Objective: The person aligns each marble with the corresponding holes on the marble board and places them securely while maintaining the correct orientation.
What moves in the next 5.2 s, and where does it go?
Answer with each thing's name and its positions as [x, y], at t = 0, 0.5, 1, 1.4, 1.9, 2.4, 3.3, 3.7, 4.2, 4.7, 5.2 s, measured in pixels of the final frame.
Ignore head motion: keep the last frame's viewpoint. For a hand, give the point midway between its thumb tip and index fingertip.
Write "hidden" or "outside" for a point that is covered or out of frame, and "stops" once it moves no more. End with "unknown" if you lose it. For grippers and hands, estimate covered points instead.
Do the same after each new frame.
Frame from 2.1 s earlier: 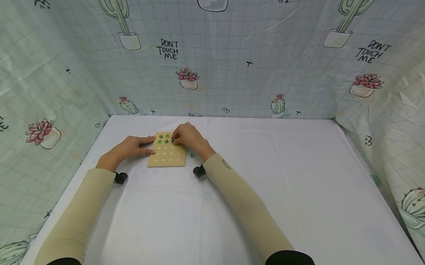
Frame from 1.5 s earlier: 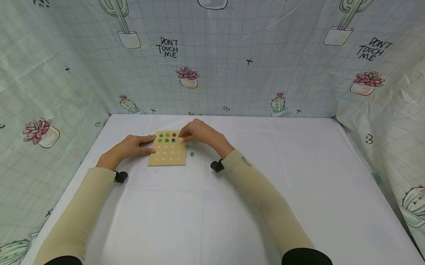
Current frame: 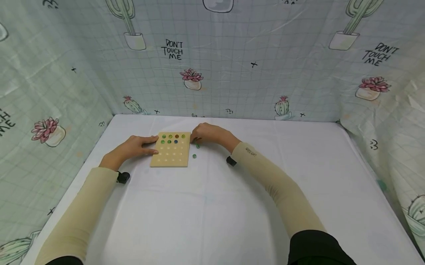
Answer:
dark reddish-brown glass marble: [194, 142] [194, 141] [194, 141] [193, 142] [193, 142] [193, 138] [196, 137] [192, 139] [188, 139] [186, 139] [183, 140]
right hand: [191, 144] [191, 144] [191, 143] [191, 143] [192, 143] [191, 140] [194, 139] [191, 140] [186, 141] [184, 141] [181, 141]

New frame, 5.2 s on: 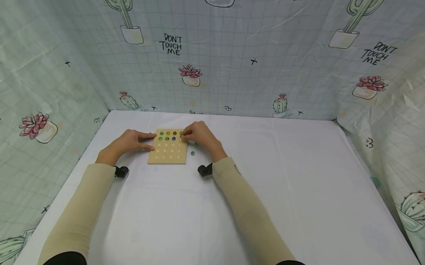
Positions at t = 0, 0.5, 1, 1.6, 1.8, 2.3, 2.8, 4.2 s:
right hand: [179, 138] [177, 138] [177, 138] [182, 138] [186, 138] [194, 145] stops

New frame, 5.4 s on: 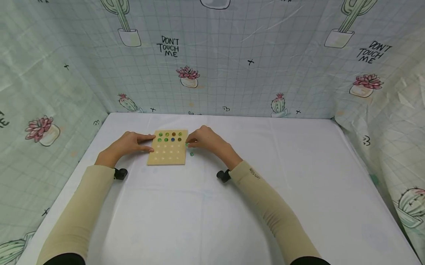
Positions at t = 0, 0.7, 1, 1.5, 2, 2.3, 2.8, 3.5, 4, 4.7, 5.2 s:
green glass marble: [187, 144] [178, 144] [175, 144] [169, 145] [164, 145] [162, 145] [161, 144] stops
right hand: [185, 146] [176, 146] [173, 145] [168, 146] [163, 146] [161, 146] [158, 146] [156, 143] [156, 144] [161, 143] [179, 144]

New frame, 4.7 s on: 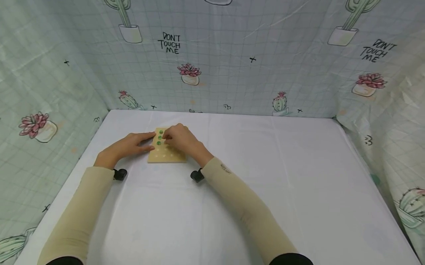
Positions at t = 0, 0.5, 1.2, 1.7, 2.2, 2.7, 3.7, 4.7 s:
green glass marble: [192, 152] [192, 152] [192, 152] [192, 152] [192, 152] [192, 152] [188, 143] [176, 143]
right hand: [162, 141] [179, 142] [191, 151] [191, 152] [191, 153] [191, 153] [186, 144] [175, 143]

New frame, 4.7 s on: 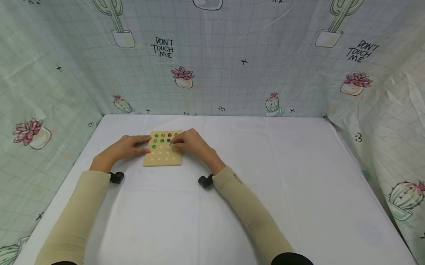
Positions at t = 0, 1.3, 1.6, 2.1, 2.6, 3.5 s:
green glass marble: [171, 145] [162, 145] stops
right hand: [170, 145] [160, 145] stops

